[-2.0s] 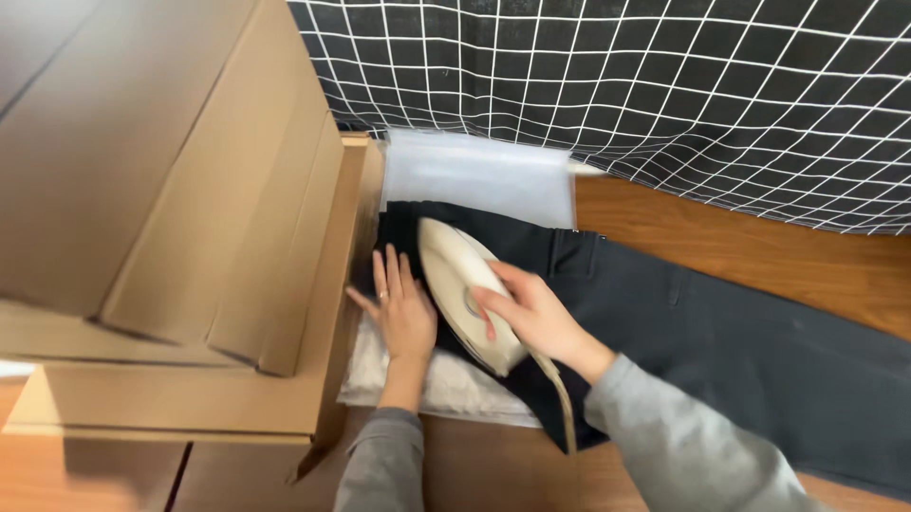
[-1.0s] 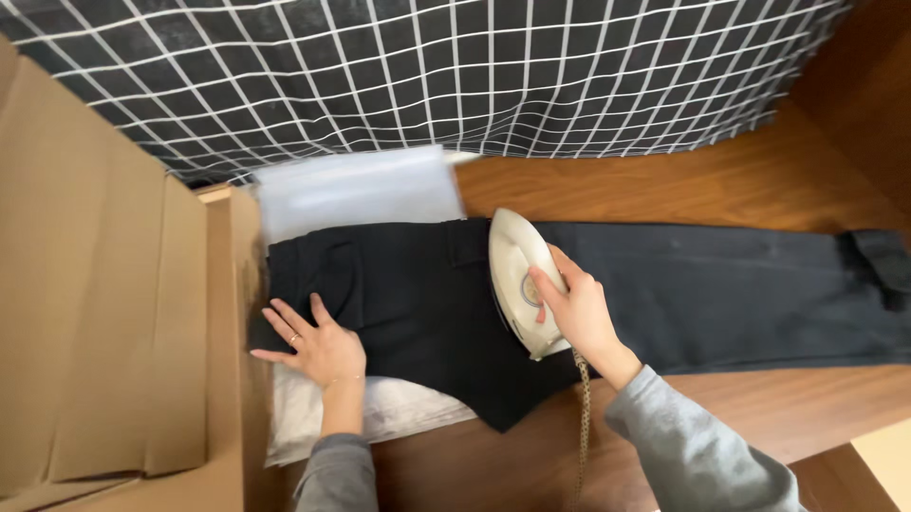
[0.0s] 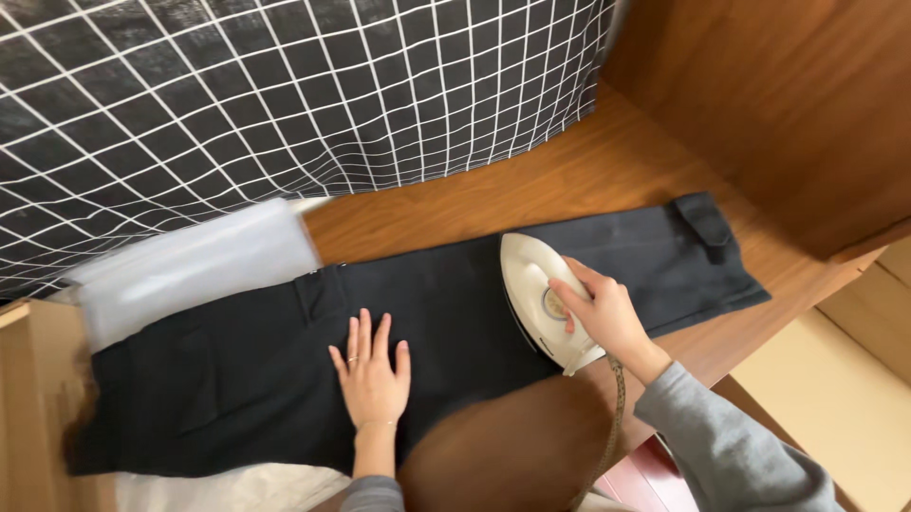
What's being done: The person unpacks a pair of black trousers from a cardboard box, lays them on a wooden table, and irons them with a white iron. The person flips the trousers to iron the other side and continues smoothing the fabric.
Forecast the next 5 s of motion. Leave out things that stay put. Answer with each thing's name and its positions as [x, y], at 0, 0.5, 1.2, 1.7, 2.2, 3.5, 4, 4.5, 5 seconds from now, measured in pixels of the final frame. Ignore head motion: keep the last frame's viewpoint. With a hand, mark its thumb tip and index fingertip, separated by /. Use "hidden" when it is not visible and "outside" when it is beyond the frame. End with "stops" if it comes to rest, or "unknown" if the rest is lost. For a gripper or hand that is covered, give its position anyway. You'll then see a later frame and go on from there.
white iron: [549, 303] [661, 268] [738, 244] [720, 247] [621, 272] [241, 387] [104, 437] [111, 443] [207, 445]
left hand: [402, 345]/[387, 317] [456, 315]/[431, 302] [566, 289]/[558, 269] [757, 224]/[743, 239] [650, 248]/[638, 263] [248, 351]/[252, 369] [152, 375]/[143, 406] [77, 428]/[104, 426] [112, 483]/[129, 449]
right hand: [558, 283]/[546, 269] [658, 249]/[667, 229] [747, 222]/[752, 208] [804, 255]/[765, 250] [716, 272]/[715, 261] [574, 289]/[574, 269] [573, 291]/[572, 270] [170, 434]/[179, 397] [175, 451]/[192, 416]

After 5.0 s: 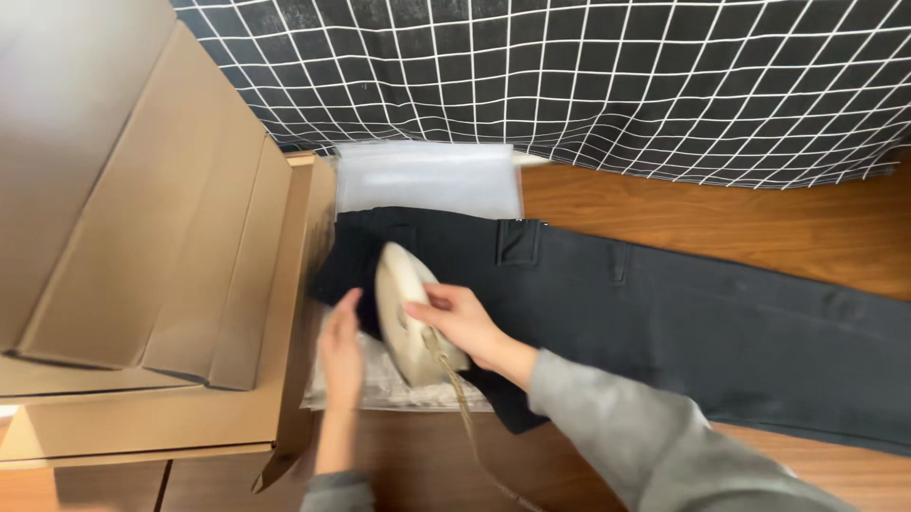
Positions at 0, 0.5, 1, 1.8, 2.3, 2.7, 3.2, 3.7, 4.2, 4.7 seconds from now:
white iron: [416, 316] [543, 379] [673, 413] outside outside outside [826, 427] [593, 389] [406, 357] [349, 341]
left hand: [346, 308]/[357, 290] [477, 331]/[460, 304] [484, 333]/[462, 304] [737, 389]/[726, 343] outside outside outside [656, 384]/[631, 380] [455, 349]/[424, 344] [362, 364]/[349, 352]
right hand: [401, 308]/[407, 289] [571, 387]/[554, 366] [713, 433]/[705, 407] outside outside outside outside [752, 366]/[760, 352] stops

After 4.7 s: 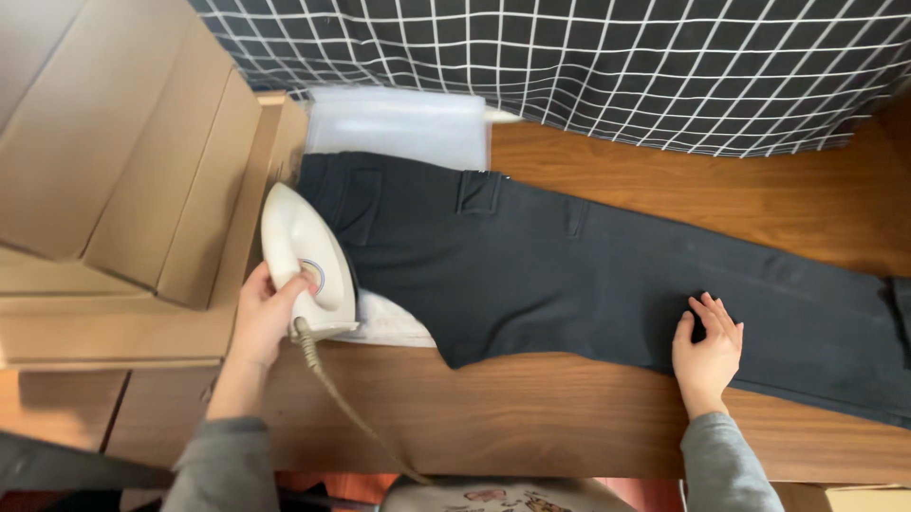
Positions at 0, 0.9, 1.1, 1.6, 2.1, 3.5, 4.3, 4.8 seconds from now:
white iron: [307, 265] [314, 391] [311, 417] [262, 386] hidden [267, 350] stops
black trousers: [576, 277] [576, 277] [576, 277] [576, 277] [576, 277] [580, 169] [560, 235] [560, 235]
left hand: [312, 276]/[302, 267] [334, 425]/[320, 433] [333, 446]/[317, 459] [280, 413]/[246, 438] [422, 211]/[414, 188] [266, 138]/[283, 145] [426, 281]/[421, 270] [262, 428]/[219, 443]
right hand: [688, 315]/[690, 301] [680, 314]/[678, 294] [679, 314]/[679, 295] [682, 326]/[680, 304] [791, 297]/[806, 268] unknown

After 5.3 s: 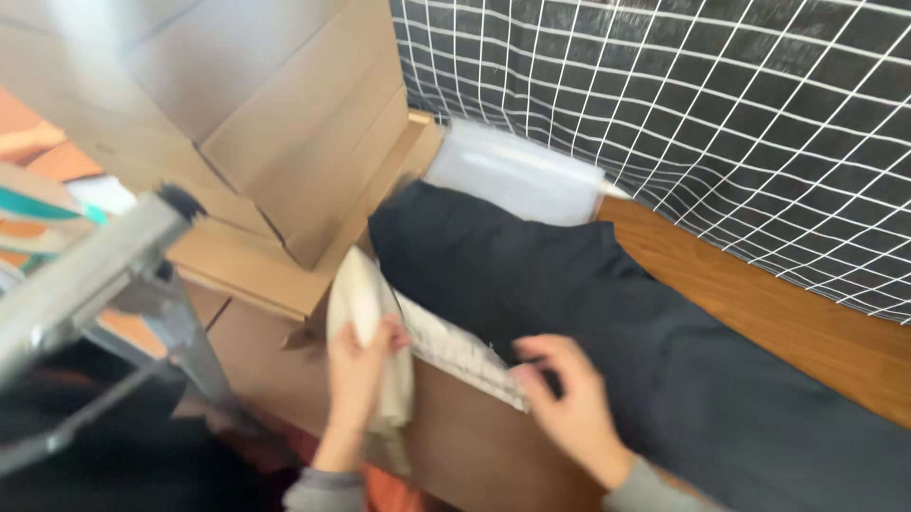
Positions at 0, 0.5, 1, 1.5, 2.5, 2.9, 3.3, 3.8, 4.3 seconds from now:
white iron: [370, 334] [429, 217] [496, 230] [637, 291] outside outside outside outside [750, 385]
left hand: [388, 322]/[389, 334] [403, 206]/[405, 205] [432, 233]/[432, 203] [435, 234]/[434, 204] [701, 402]/[701, 363] [759, 424]/[763, 393] outside outside [749, 367]/[726, 370]
right hand: [522, 371]/[525, 348] [434, 235]/[438, 210] [495, 226]/[517, 211] [638, 283]/[666, 267] outside outside outside outside outside

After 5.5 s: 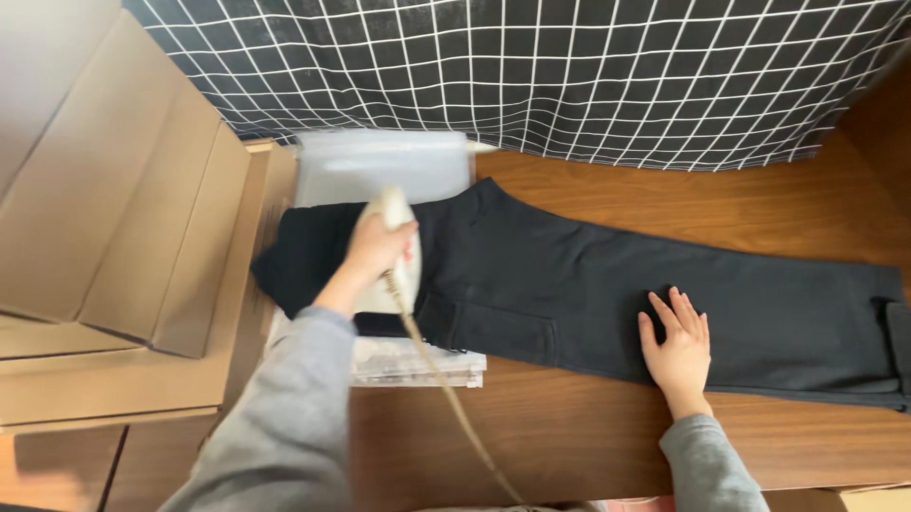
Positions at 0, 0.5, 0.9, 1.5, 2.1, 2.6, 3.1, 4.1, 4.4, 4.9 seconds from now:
white iron: [387, 256] [297, 284] [318, 310] [411, 333] [573, 339] [749, 374] outside [790, 373] [650, 356] [475, 330]
left hand: [416, 226]/[403, 234] [314, 270]/[308, 284] [277, 274]/[318, 269] [380, 291]/[424, 286] [572, 288]/[623, 307] [743, 351]/[751, 351] [657, 335]/[647, 302] [829, 393]/[815, 390] [684, 363]/[671, 366] [511, 340]/[505, 338]
right hand: [643, 315]/[652, 295] [554, 294]/[548, 286] [316, 308]/[331, 286] [406, 342]/[424, 294] [593, 352]/[603, 319] [765, 391]/[766, 366] outside outside/[885, 376] [745, 355]/[732, 341] [636, 329]/[643, 312]

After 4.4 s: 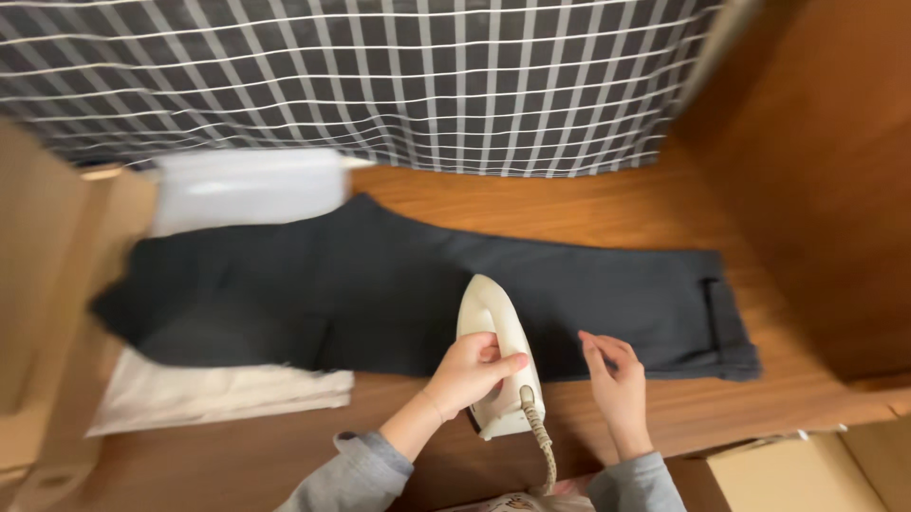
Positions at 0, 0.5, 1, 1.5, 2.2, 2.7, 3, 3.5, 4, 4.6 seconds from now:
white iron: [497, 356] [321, 349] [203, 350] [100, 389] [123, 478] [61, 509] [61, 509] [61, 509] hidden hidden
left hand: [527, 359]/[520, 363] [355, 355]/[356, 353] [204, 330]/[208, 338] [129, 405]/[135, 391] outside [169, 510]/outside [262, 362]/[270, 370] [226, 348]/[224, 383] [184, 239]/[207, 272] [229, 284]/[183, 268]
right hand: [590, 344]/[582, 333] [508, 329]/[512, 313] [514, 335]/[517, 319] [515, 337]/[516, 320] [507, 351]/[500, 331] [508, 374]/[506, 348] [507, 386]/[510, 351] [554, 377]/[547, 360] [621, 248]/[625, 248] [450, 303]/[468, 286]

